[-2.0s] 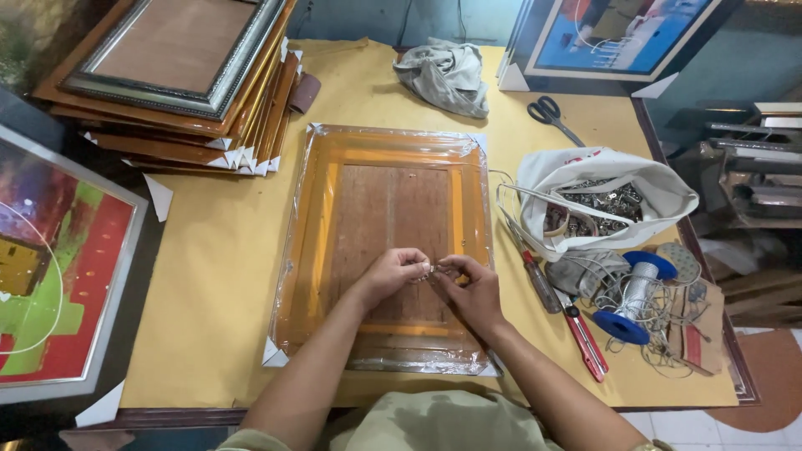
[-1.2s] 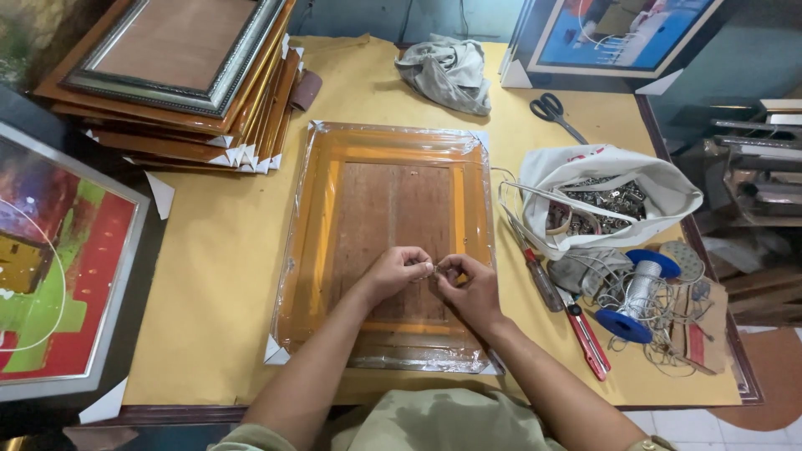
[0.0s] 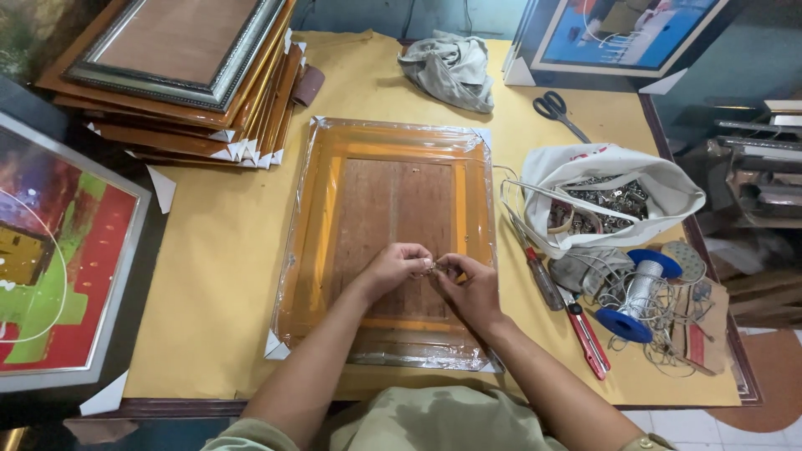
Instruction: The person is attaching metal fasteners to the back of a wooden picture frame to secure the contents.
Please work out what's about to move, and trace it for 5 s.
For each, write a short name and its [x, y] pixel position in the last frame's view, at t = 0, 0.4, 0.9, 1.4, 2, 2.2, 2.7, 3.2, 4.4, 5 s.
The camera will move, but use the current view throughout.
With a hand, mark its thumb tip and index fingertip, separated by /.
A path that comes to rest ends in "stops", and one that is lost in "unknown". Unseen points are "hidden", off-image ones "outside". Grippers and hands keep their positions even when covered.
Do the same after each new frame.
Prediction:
small metal fastener: [434, 264] [433, 263] [432, 262] [436, 263] [440, 267] [439, 266] [436, 265] [437, 261] [600, 219] hidden
left hand: [431, 264]/[435, 263] [430, 262]/[434, 262] [431, 259]/[434, 260] [432, 264]/[433, 261] [441, 276]/[438, 263] [438, 274]/[435, 262] [429, 266]/[432, 265] [430, 268]/[434, 262] [432, 254]/[437, 250] [422, 247]/[429, 241]
right hand: [433, 272]/[436, 262] [435, 268]/[436, 258] [435, 263]/[436, 254] [442, 267]/[436, 260] [442, 269]/[440, 268] [441, 268]/[439, 268] [441, 266]/[439, 270] [444, 258]/[443, 264] [615, 221]/[606, 221] [667, 166]/[652, 171]

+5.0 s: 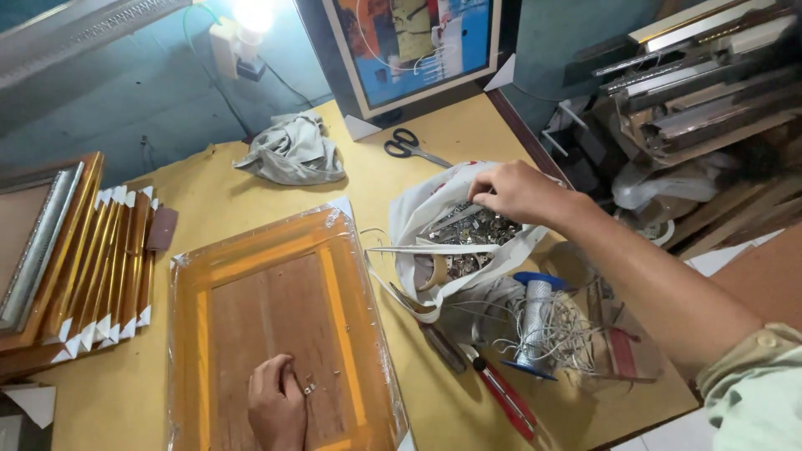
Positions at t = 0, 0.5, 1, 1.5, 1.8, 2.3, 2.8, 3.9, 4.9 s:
right hand: [475, 198]/[470, 204] [466, 188]/[455, 187] [471, 200]/[464, 205] [459, 211]/[453, 206] [461, 210]/[450, 212] [477, 205]/[467, 205] [459, 204]/[457, 203] [450, 215]/[458, 211] [320, 391]/[319, 385]

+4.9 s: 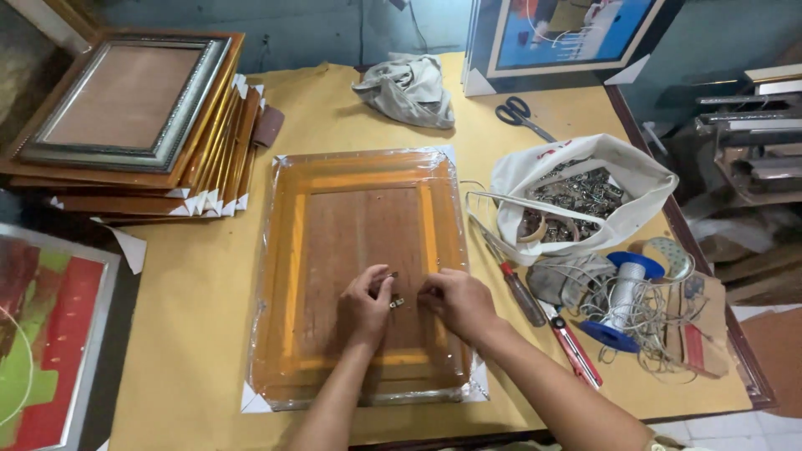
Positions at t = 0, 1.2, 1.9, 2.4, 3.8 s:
small silver ring hanger: [396, 302] [421, 291] [420, 284] stops
left hand: [392, 281]/[386, 268] [409, 297]/[404, 285] [409, 298]/[412, 290] stops

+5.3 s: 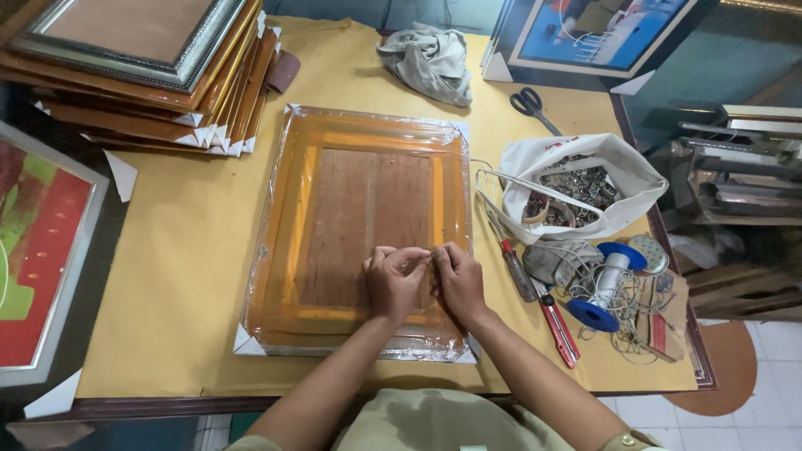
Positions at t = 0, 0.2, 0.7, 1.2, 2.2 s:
right hand: [439, 246]/[433, 265] [441, 247]/[436, 252] [439, 247]/[435, 264] [437, 253]/[436, 258] [471, 316]/[463, 284]

